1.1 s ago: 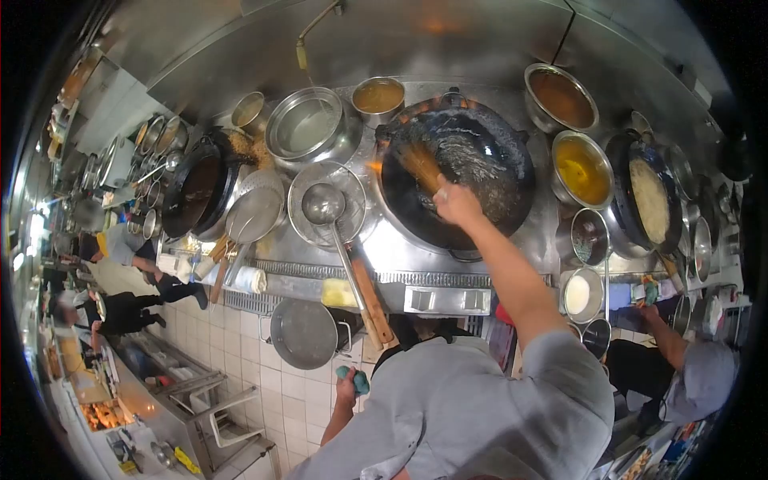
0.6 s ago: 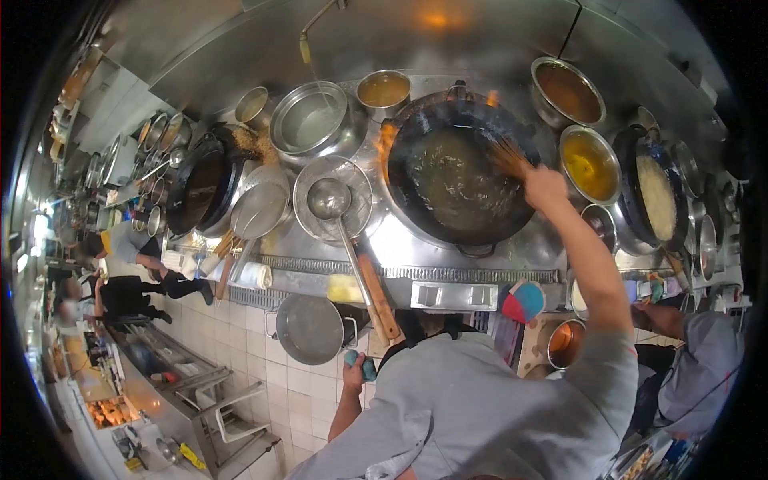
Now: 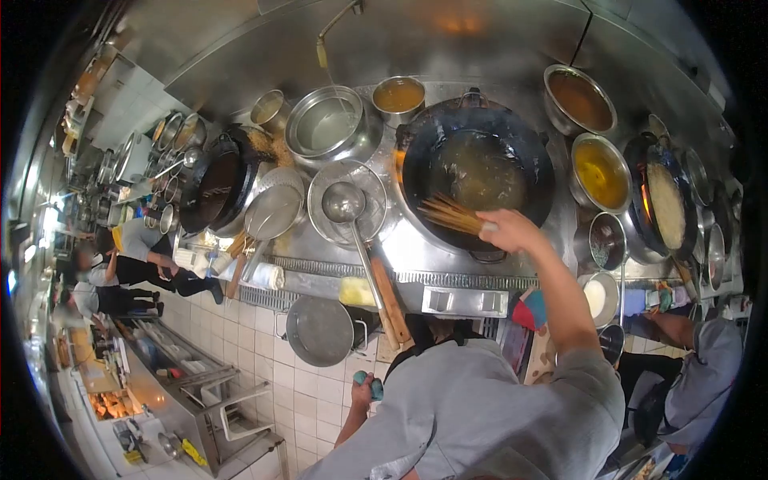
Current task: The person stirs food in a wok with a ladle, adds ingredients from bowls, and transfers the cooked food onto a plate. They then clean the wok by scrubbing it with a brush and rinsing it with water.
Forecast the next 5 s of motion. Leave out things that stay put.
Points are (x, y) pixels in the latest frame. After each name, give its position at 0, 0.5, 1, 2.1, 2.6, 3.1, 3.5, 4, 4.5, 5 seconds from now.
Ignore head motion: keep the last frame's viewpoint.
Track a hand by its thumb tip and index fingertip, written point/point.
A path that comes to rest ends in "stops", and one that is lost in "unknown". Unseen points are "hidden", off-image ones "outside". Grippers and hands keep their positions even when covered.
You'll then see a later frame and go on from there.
bamboo wok brush: (458, 217) (453, 219) (435, 194) (453, 164) (520, 173) (502, 212) (456, 210) (482, 155) (493, 238) (487, 239)
teal cloth: (370, 384) (370, 379) (368, 378) (371, 375) (370, 376) (369, 373) (368, 365) (366, 377) (369, 368) (364, 376)
left hand: (372, 374)/(368, 375) (371, 369)/(369, 369) (368, 368)/(366, 369) (373, 364)/(369, 363) (370, 365)/(369, 367) (365, 361)/(367, 363) (366, 354)/(368, 358) (362, 365)/(364, 367) (366, 357)/(368, 360) (359, 364)/(361, 367)
right hand: (479, 228)/(475, 208) (479, 238)/(473, 216) (461, 215)/(459, 195) (462, 192)/(463, 172) (530, 189)/(530, 191) (523, 234)/(519, 213) (476, 236)/(474, 225) (491, 177)/(493, 169) (523, 265)/(515, 240) (516, 256)/(506, 233)

